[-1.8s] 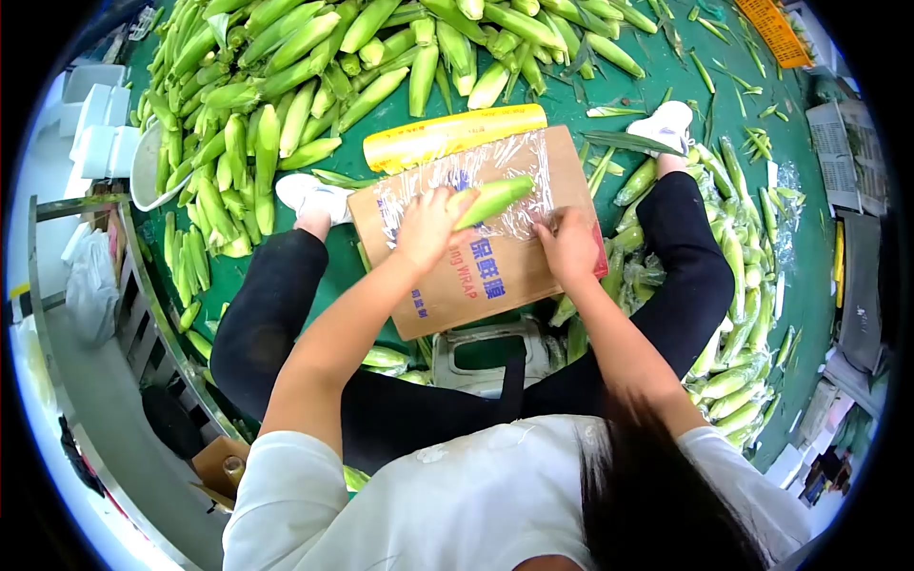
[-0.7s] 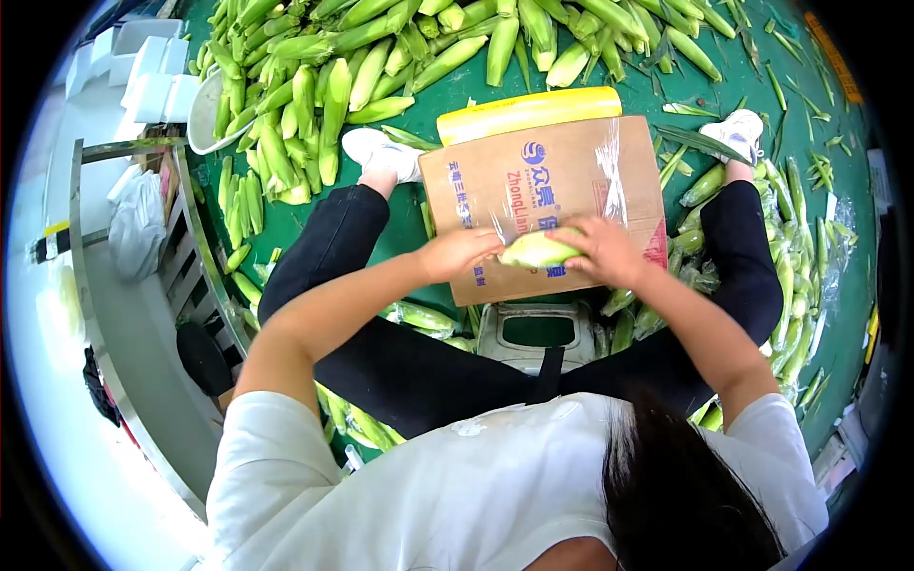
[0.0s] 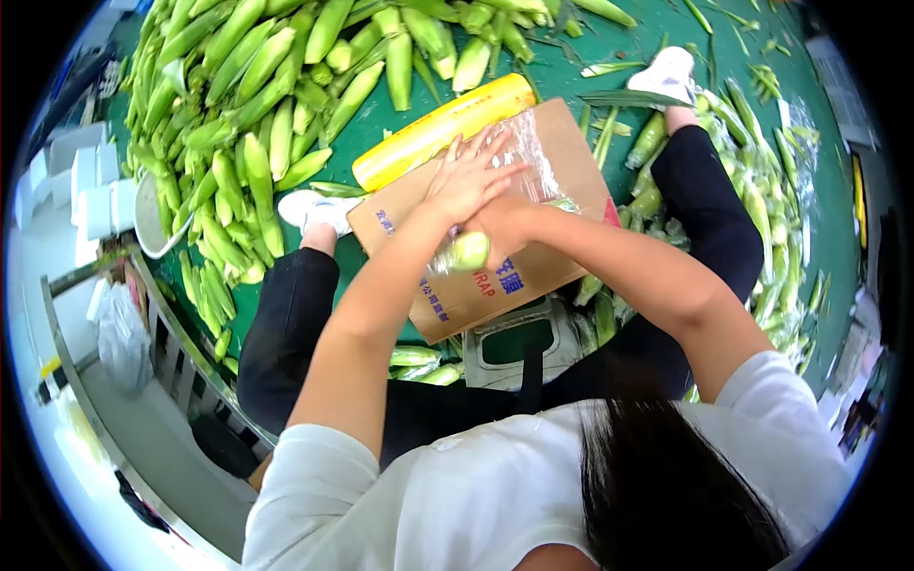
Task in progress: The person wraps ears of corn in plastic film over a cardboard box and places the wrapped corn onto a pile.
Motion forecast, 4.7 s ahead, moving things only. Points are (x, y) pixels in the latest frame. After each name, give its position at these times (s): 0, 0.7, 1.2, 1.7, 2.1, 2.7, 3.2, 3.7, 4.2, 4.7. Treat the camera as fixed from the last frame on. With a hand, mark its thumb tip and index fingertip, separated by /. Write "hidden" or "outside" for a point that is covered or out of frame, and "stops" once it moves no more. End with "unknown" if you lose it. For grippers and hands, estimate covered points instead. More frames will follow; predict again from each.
ear of corn: (500, 237) (642, 365) hidden hidden hidden hidden hidden hidden hidden hidden
ear of corn: (607, 11) (607, 11) (607, 11) (587, 5) (546, 101) (469, 193) (426, 202) (467, 234) (485, 232) (549, 404)
left hand: (509, 188)/(522, 163) (577, 337)/(626, 316) (556, 218)/(561, 189) (588, 284)/(604, 261) (500, 131)/(534, 86) (453, 215)/(464, 175) (426, 239)/(421, 238) (436, 202)/(437, 194) (503, 178)/(513, 158) (522, 244)/(542, 214)
right hand: (499, 286)/(475, 261) (630, 385)/(597, 341) (780, 322)/(809, 294) (594, 30)/(614, 18) (590, 137)/(588, 101) (514, 168)/(516, 165) (463, 209)/(429, 183) (475, 201)/(467, 184) (475, 262)/(455, 227) (542, 432)/(521, 411)

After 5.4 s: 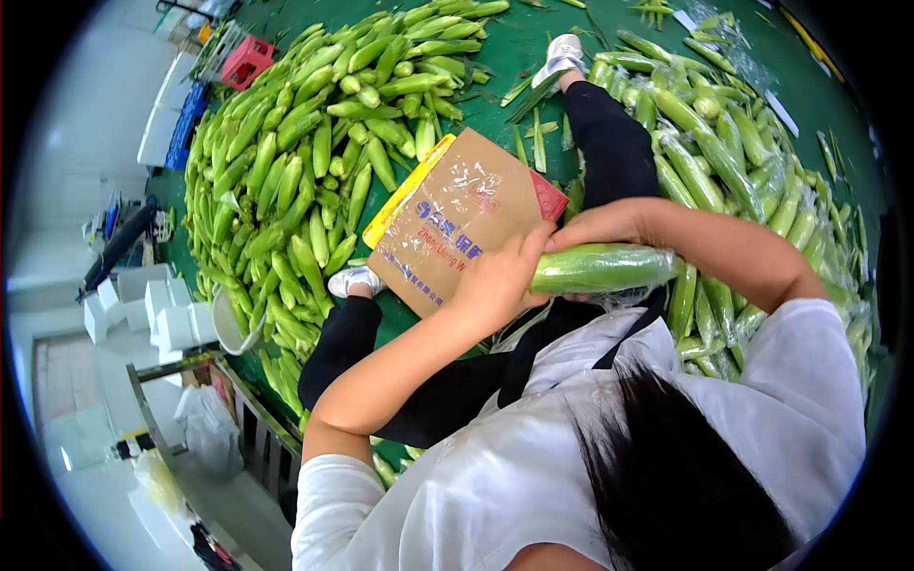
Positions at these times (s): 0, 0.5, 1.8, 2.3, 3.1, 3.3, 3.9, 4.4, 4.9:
ear of corn: (597, 268) (582, 280) (744, 270) hidden hidden hidden hidden hidden hidden
ear of corn: hidden hidden hidden hidden (408, 167) (424, 199) (422, 221) (440, 248) (415, 215)
left hand: (541, 301)/(541, 236) (538, 301)/(543, 305) (674, 350)/(684, 345) (455, 217)/(441, 199) (412, 190)/(400, 158) (422, 227)/(407, 198) (442, 270)/(427, 252) (417, 290)/(416, 283) (353, 189)/(348, 178)
right hand: (547, 258)/(555, 281) (631, 253)/(611, 244) (788, 224)/(768, 193) (855, 223)/(866, 223) (431, 161)/(406, 134) (480, 181)/(490, 163) (435, 228)/(411, 211) (461, 246)/(433, 240) (413, 236)/(398, 224)

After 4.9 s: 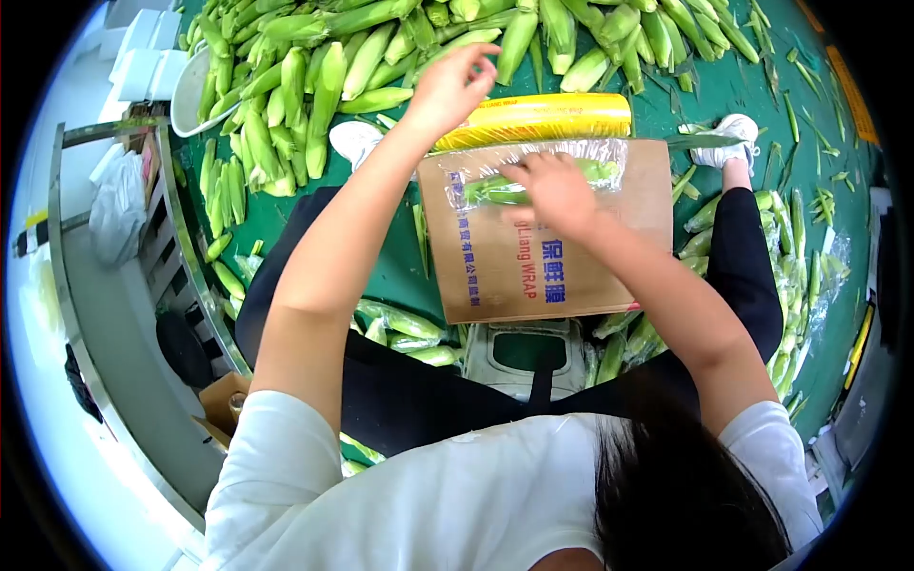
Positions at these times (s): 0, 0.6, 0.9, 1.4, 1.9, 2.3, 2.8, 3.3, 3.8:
ear of corn: (540, 181) (563, 378) (591, 342) (210, 267) hidden hidden hidden hidden hidden
ear of corn: hidden hidden hidden (474, 20) outside (575, 176) (553, 198) (535, 227) (543, 179)
left hand: (496, 77)/(500, 54) (577, 246)/(602, 219) (510, 378)/(539, 347) (223, 326)/(221, 301) (249, 319)/(239, 307) (523, 191)/(547, 149) (508, 214)/(529, 181) (457, 239)/(467, 231) (552, 81)/(551, 63)
right hand: (513, 201)/(508, 169) (553, 400)/(544, 357) (577, 324)/(560, 320) (415, 80)/(411, 41) outside (629, 194)/(659, 157) (564, 212)/(574, 201) (558, 247)/(553, 210) (524, 191)/(525, 160)

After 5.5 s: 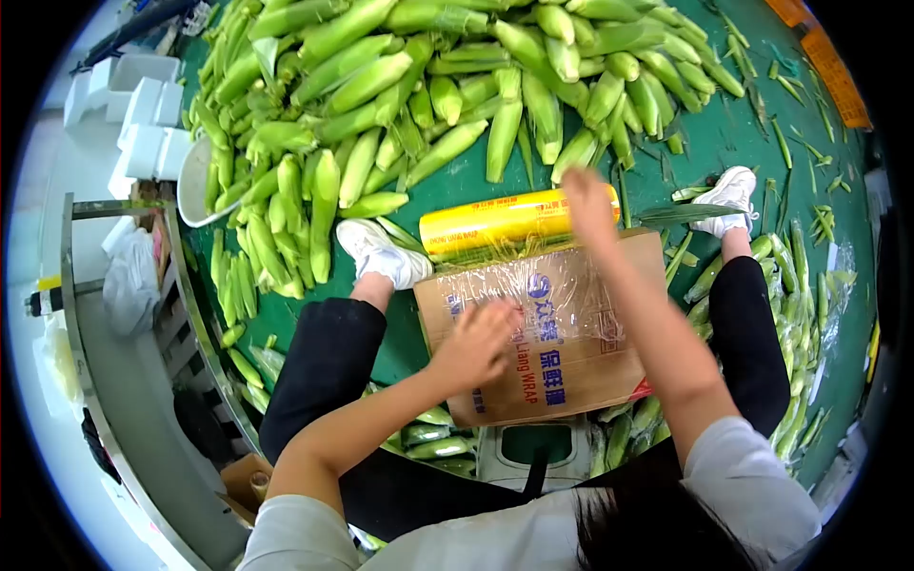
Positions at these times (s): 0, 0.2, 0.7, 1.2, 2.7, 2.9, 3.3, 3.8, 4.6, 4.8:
ear of corn: (574, 153) (572, 157) (583, 318) (611, 409) (536, 342) (542, 350) (544, 291) (545, 485) (489, 409) (415, 415)
left hand: (502, 358)/(518, 320) (520, 417)/(552, 402) (568, 303)/(586, 274) (599, 392)/(611, 361) (480, 378)/(476, 373) (515, 332)/(516, 314) (497, 201)/(489, 168) (576, 320)/(602, 301) (443, 445)/(457, 443) (374, 410)/(397, 396)
right hand: (561, 177)/(566, 169) (560, 146)/(593, 157) (614, 313)/(610, 299) (653, 351)/(646, 354) (568, 344)/(535, 325) (556, 362)/(541, 332) (523, 305)/(509, 270) (529, 508)/(517, 484) (558, 378)/(532, 367) (592, 120)/(607, 113)

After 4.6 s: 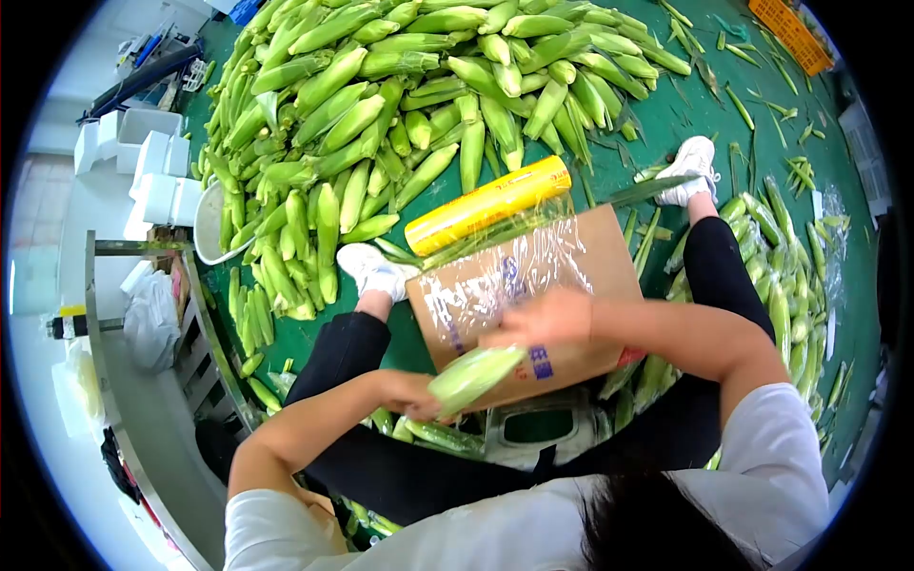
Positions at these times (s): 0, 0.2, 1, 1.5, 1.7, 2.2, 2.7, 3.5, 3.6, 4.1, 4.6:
ear of corn: (474, 377) (415, 402) hidden hidden hidden hidden hidden hidden hidden hidden hidden
ear of corn: (544, 108) (544, 104) (503, 264) (495, 283) (492, 285) (503, 306) (511, 341) (557, 401) (540, 422) (411, 409) hidden
ear of corn: hidden hidden (542, 122) (542, 122) (542, 122) (542, 122) (542, 122) (542, 122) (542, 122) (542, 122) (506, 176)
left hand: (434, 412)/(450, 414) (378, 399)/(399, 387) (483, 288)/(491, 250) (479, 310)/(482, 278) (464, 336)/(458, 328) (472, 272)/(472, 254) (547, 288)/(562, 269) (516, 443)/(540, 424) (497, 414)/(511, 386) (389, 401)/(407, 393) (460, 230)/(473, 184)
right hand: (526, 334)/(500, 324) (540, 124)/(553, 116) (578, 276)/(601, 258) (507, 293)/(505, 266) (511, 302)/(486, 273) (497, 279)/(501, 259) (508, 369)/(495, 338) (555, 420)/(548, 410) (531, 436)/(523, 424) (514, 145)/(524, 129) (533, 197)/(527, 173)

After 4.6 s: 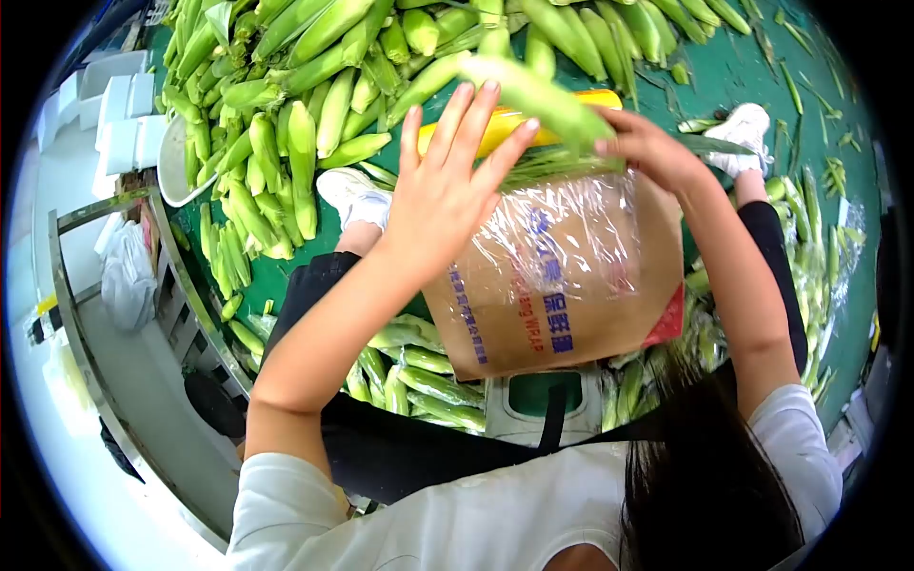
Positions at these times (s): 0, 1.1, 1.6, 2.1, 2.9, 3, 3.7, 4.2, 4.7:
ear of corn: (540, 100) (520, 251) (531, 266) (529, 294) (575, 408) (552, 389) hidden hidden hidden
ear of corn: hidden (574, 50) (574, 50) (574, 50) (574, 50) (574, 50) (554, 32) (582, 291) (532, 304)
left hand: (491, 184)/(524, 123) (479, 318)/(476, 312) (483, 258)/(478, 209) (584, 244)/(601, 218) (514, 417)/(553, 391) (490, 415)/(510, 383) (394, 378)/(404, 370) (517, 281)/(547, 237) (510, 328)/(512, 300)
right hand: (591, 145)/(578, 106) (556, 279)/(531, 250) (545, 239)/(547, 215) (531, 334)/(514, 290) (556, 440)/(537, 423) (537, 441)/(509, 393) (570, 54)/(585, 34) (621, 294)/(639, 298) (552, 283)/(558, 259)

